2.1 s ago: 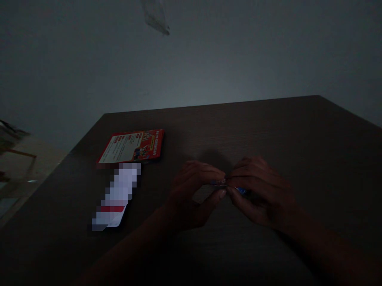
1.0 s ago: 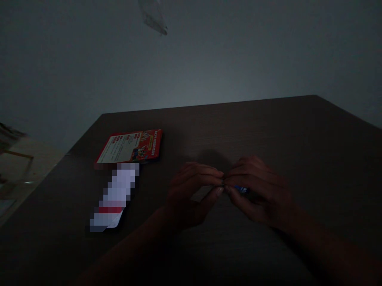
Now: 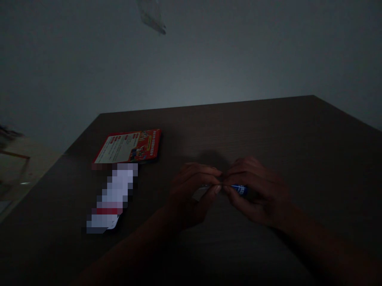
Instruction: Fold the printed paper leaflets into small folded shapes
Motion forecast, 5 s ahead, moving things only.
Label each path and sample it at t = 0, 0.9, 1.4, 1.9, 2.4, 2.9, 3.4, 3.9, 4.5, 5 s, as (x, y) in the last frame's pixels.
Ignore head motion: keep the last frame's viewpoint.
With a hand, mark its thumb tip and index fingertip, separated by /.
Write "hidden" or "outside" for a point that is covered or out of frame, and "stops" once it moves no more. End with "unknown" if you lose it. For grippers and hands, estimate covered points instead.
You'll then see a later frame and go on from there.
blue printed paper leaflet: (223, 187) (221, 186) (220, 185) (220, 184) (219, 181) (217, 180) (216, 171) (223, 173) (229, 177) (223, 182)
left hand: (218, 188)/(223, 187) (217, 187)/(223, 187) (215, 185)/(221, 186) (214, 186)/(220, 187) (211, 184)/(217, 183) (210, 182)/(215, 181) (210, 165)/(209, 167) (199, 169)/(207, 155) (206, 172)/(209, 166) (205, 175)/(201, 178)
right hand: (227, 190)/(224, 187) (227, 188)/(224, 187) (229, 187)/(224, 186) (229, 186)/(224, 185) (230, 186)/(222, 182) (227, 184)/(222, 182) (226, 167)/(224, 161) (230, 160)/(230, 157) (232, 162)/(230, 159) (239, 156)/(237, 152)

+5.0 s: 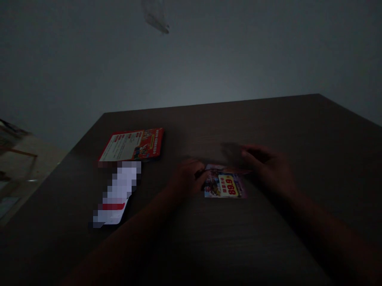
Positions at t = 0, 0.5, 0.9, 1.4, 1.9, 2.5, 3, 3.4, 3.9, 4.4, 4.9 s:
blue printed paper leaflet: (226, 180) (220, 167) (219, 168) (217, 168) (222, 166) (219, 163) (215, 161) (218, 161) stops
left hand: (208, 173)/(204, 176) (208, 171)/(205, 176) (202, 170)/(200, 177) (204, 183)/(206, 178) (202, 182)/(203, 177) (207, 180)/(208, 177) (206, 176)/(204, 175) (226, 192)/(226, 176) (231, 199)/(222, 176) (230, 199)/(221, 175) (228, 199)/(215, 175)
right hand: (242, 154)/(240, 150) (221, 196)/(212, 181) (220, 191)/(210, 180) (220, 188)/(209, 183) (223, 178)/(213, 176) (224, 177)/(223, 184) (224, 170)/(225, 177) (224, 168)/(226, 176) stops

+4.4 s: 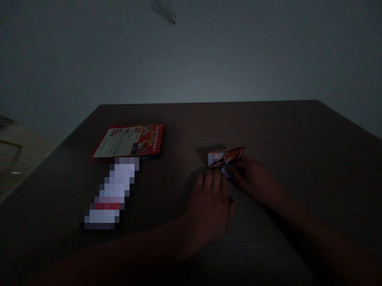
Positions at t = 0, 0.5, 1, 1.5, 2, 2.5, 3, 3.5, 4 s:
left hand: (236, 201)/(226, 177) (233, 202)/(219, 176) (234, 202)/(218, 182) (233, 202)/(221, 182) (233, 202)/(226, 181) (234, 205)/(229, 186) (234, 206)/(223, 183) (231, 201)/(215, 182) (215, 172)/(207, 165)
right hand: (231, 168)/(231, 176) (231, 168)/(232, 176) (232, 169)/(233, 177) (231, 168)/(232, 176) (230, 169)/(232, 177) (226, 173)/(235, 177) (237, 180)/(244, 179) (240, 182)/(244, 181) (241, 182)/(249, 181)

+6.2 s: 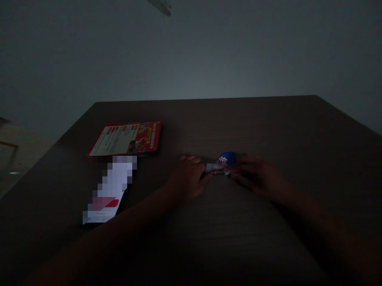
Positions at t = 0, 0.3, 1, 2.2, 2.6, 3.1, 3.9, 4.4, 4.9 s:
left hand: (211, 176)/(204, 176) (211, 174)/(203, 176) (211, 173)/(204, 176) (212, 175)/(204, 180) (203, 176)/(195, 181) (213, 173)/(202, 177) (212, 174)/(212, 172) (222, 176)/(227, 175) (219, 176)/(223, 174)
right hand: (234, 176)/(229, 174) (233, 172)/(229, 168) (230, 169)/(232, 171) (226, 172)/(239, 174) (238, 171)/(245, 176) (240, 171)/(246, 176) (243, 166)/(244, 152) (231, 180)/(224, 163) (235, 186)/(235, 188)

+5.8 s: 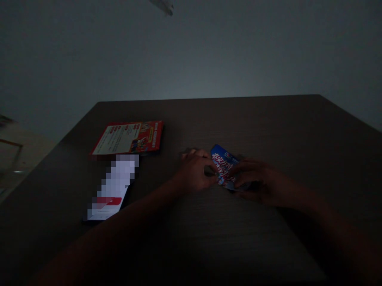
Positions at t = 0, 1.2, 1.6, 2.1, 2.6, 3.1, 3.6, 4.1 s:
right hand: (238, 195)/(235, 190) (229, 169)/(234, 173) (231, 167)/(235, 172) stops

